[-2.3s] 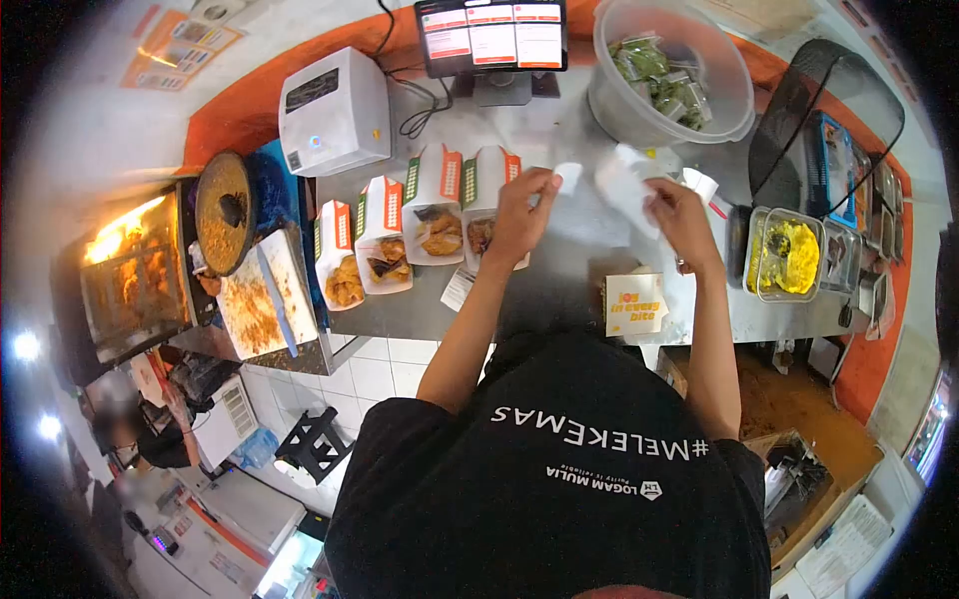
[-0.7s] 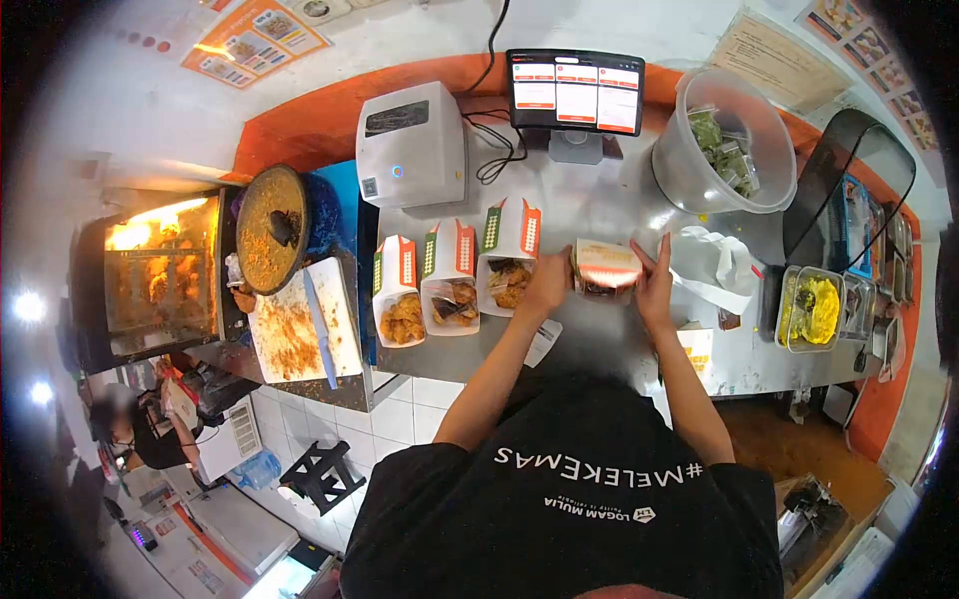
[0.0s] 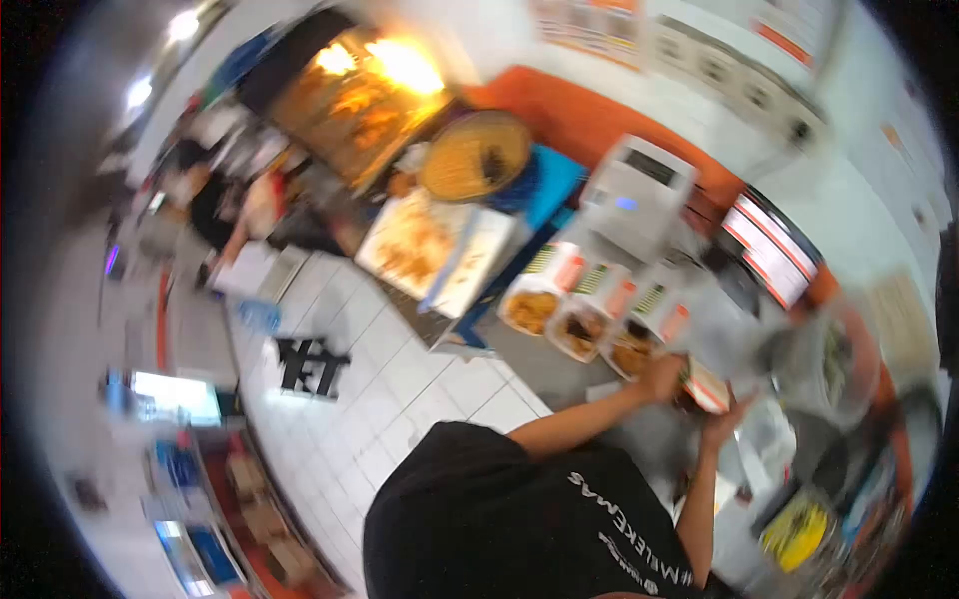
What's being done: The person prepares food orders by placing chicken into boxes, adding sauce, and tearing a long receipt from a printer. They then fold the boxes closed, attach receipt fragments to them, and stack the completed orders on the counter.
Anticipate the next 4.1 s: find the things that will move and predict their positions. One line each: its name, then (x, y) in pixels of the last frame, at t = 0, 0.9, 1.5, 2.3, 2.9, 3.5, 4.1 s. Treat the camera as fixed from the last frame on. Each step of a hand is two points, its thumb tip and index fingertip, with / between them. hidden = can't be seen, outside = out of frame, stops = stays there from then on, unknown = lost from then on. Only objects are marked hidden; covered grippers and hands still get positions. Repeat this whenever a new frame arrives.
printed chicken takeaway box: (704, 389) (714, 376) (712, 373) (706, 368) (709, 364) (711, 368) (731, 320)
small white receipt fragment: hidden (762, 366) (759, 390) (746, 395) (741, 383) (757, 385) (779, 388)
left hand: (679, 377)/(679, 369) (692, 349)/(695, 337) (698, 365)/(684, 355) (687, 370)/(679, 356) (696, 365)/(683, 366) (700, 384)/(701, 354) (730, 341)/(734, 308)
right hand: (713, 398)/(754, 386) (728, 382)/(766, 368) (728, 400)/(766, 387) (721, 393)/(747, 401) (731, 382)/(731, 373) (727, 385)/(766, 379) (779, 405)/(774, 394)

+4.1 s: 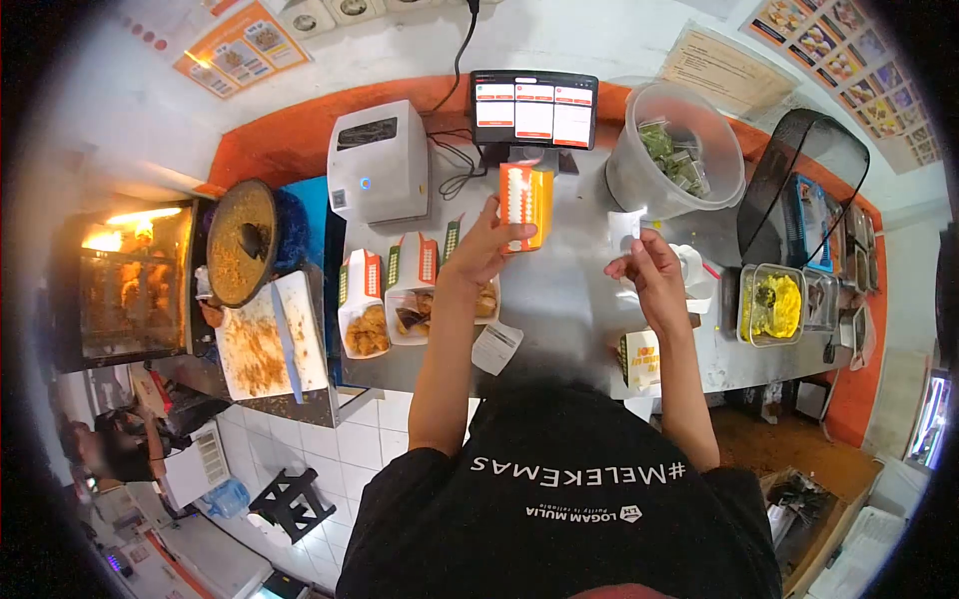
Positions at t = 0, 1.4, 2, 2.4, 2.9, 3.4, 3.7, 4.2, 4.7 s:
printed chicken takeaway box: (524, 207) (692, 359) (662, 362) stops
printed chicken takeaway box: (482, 297) (482, 297) (482, 297) (477, 272) (518, 269) (515, 258) (514, 259) stops
small white receipt fragment: (623, 229) (751, 350) hidden hidden hidden hidden hidden hidden hidden
left hand: (531, 231)/(520, 194) (681, 402)/(699, 343) (453, 307)/(439, 304) (454, 258)/(448, 265) (481, 259)/(488, 246) (494, 267)/(486, 276) (498, 268)/(485, 268) (504, 280)/(482, 272) (490, 273)/(492, 279)
right hand: (635, 246)/(624, 238) (752, 369)/(743, 347) (613, 354)/(606, 348) (476, 248)/(497, 260) (545, 279)/(544, 247) (545, 276)/(557, 264) (543, 271)/(551, 272) (539, 287)/(553, 283) (541, 276)/(538, 273)

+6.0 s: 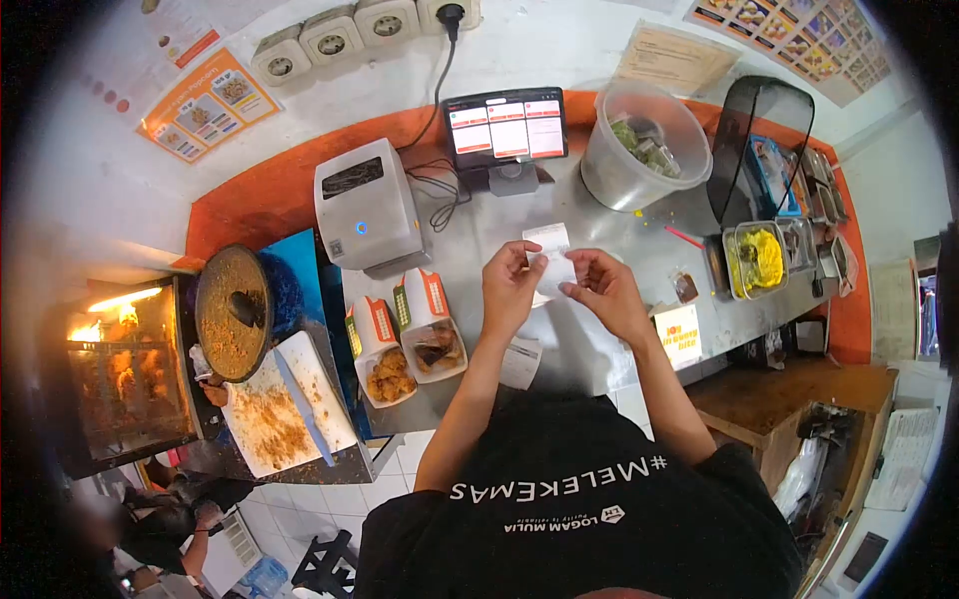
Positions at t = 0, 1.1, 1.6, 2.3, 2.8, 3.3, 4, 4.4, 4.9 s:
printed chicken takeaway box: hidden (531, 285) (531, 285) (539, 277) (558, 294) (549, 284) stops
printed chicken takeaway box: (430, 326) (430, 326) (430, 326) (430, 326) (430, 326) (432, 332) (452, 315) stops
long white receipt strip: (551, 261) (570, 329) (599, 232) (625, 249) stops
left hand: (546, 262)/(535, 240) (555, 312)/(557, 299) (548, 295)/(544, 282) (545, 300)/(523, 268) (570, 318)/(558, 290) (412, 317)/(403, 321) (429, 326)/(420, 327) (432, 332)/(425, 333) (436, 337)/(428, 342)
right hand: (566, 286)/(568, 262) (576, 313)/(578, 306) (581, 294)/(572, 315) (554, 294)/(561, 304) (580, 314)/(588, 312) (426, 302)/(455, 308) (491, 307)/(474, 285) (479, 320)/(487, 309) (473, 318)/(487, 316)

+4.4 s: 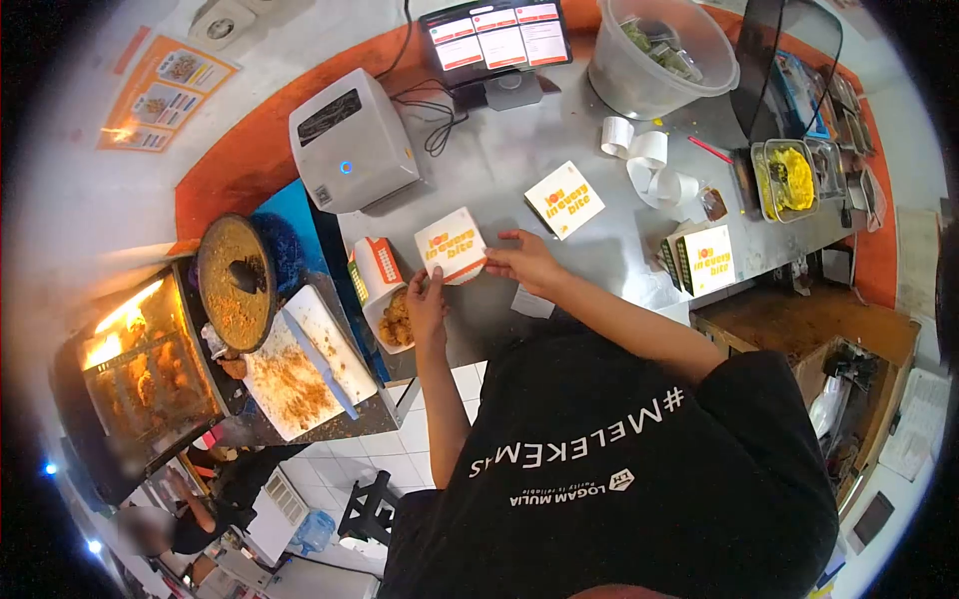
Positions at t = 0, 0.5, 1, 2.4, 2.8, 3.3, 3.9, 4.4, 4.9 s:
long white receipt strip: (647, 162) (647, 162) (647, 162) (622, 149) (538, 156) (540, 213) (548, 190) (527, 198) (534, 204)
left hand: (438, 268)/(431, 269) (444, 273)/(437, 278) (456, 279)/(453, 284) (479, 262)/(447, 244) (509, 170)/(506, 148) (513, 230)/(525, 140) (427, 142)/(413, 100) (502, 273)/(480, 227) (521, 333)/(461, 274)
right hand: (488, 249)/(497, 234) (481, 249)/(498, 243) (493, 261)/(501, 246) (623, 133)/(618, 121) (558, 155)/(560, 154) (573, 166)/(573, 115) (561, 262)/(554, 234) (558, 294)/(542, 253) (571, 313)/(571, 297)

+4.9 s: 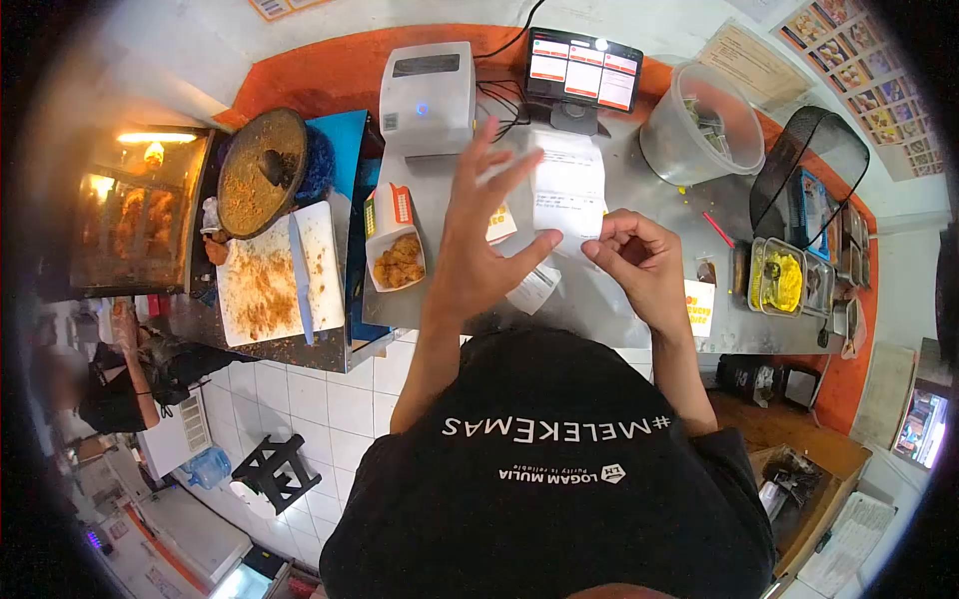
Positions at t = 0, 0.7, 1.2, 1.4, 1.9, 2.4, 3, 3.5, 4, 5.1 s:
printed chicken takeaway box: (499, 222) (499, 222) (499, 222) (499, 222) (498, 203) (556, 229) (583, 223) (605, 209) (602, 221) (602, 221)
printed chicken takeaway box: (394, 238) (394, 238) (394, 238) (394, 238) (394, 238) (394, 238) (394, 238) (394, 238) (396, 227) (454, 228)
long white receipt strip: (569, 192) (566, 266) (619, 163) (624, 178) stops
small white receipt fragment: hidden hidden (504, 207) (530, 233) (525, 218) (555, 240) (588, 225) hidden hidden hidden
left hand: (555, 231)/(540, 152) (540, 278)/(543, 262) (500, 211)/(487, 199) (518, 256)/(513, 229) (504, 229)/(481, 202) (548, 251)/(563, 215) (578, 240)/(575, 216) (598, 245)/(593, 199) (425, 221)/(399, 211) (427, 225)/(432, 219)
right hand: (589, 251)/(594, 235) (569, 286)/(560, 270) (612, 171)/(611, 180) (541, 238)/(537, 247) (533, 222)/(535, 231) (582, 252)/(608, 258) (611, 222)/(616, 214) (687, 227)/(688, 224) (699, 267)/(712, 270) (467, 213)/(491, 210)

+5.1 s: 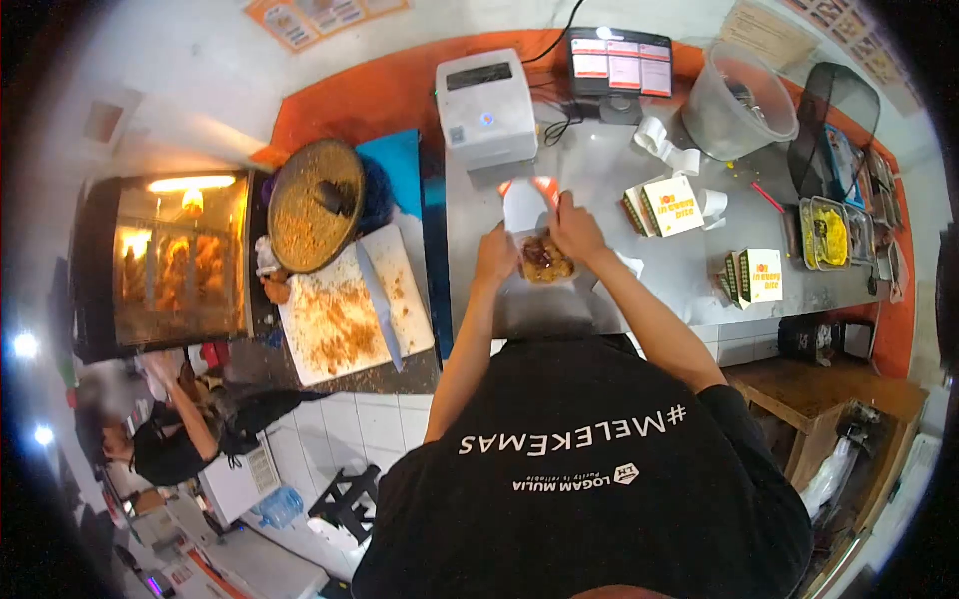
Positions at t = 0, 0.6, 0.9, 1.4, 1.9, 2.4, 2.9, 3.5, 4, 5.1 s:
printed chicken takeaway box: (535, 232) (537, 254) (535, 251) (538, 257) (533, 256) (534, 249) stops
long white receipt strip: (679, 159) (679, 159) (679, 159) (679, 159) (679, 159) (679, 159) (679, 159) (660, 146) (724, 114) (651, 173)
left hand: (511, 232)/(512, 226) (524, 267)/(512, 256) (515, 261)/(507, 256) (524, 273)/(510, 267) (509, 256)/(517, 258) (505, 253)/(515, 250) (508, 251)/(495, 247) (493, 231)/(474, 215) (701, 121)/(679, 39) (647, 142)/(658, 117)
right hand: (550, 215)/(570, 209) (564, 266)/(562, 227) (569, 253)/(566, 248) (558, 271)/(567, 260) (557, 259)/(556, 258) (558, 255)/(552, 256) (547, 258)/(557, 257) (640, 123)/(643, 115) (751, 108)/(737, 75) (669, 140)/(666, 132)

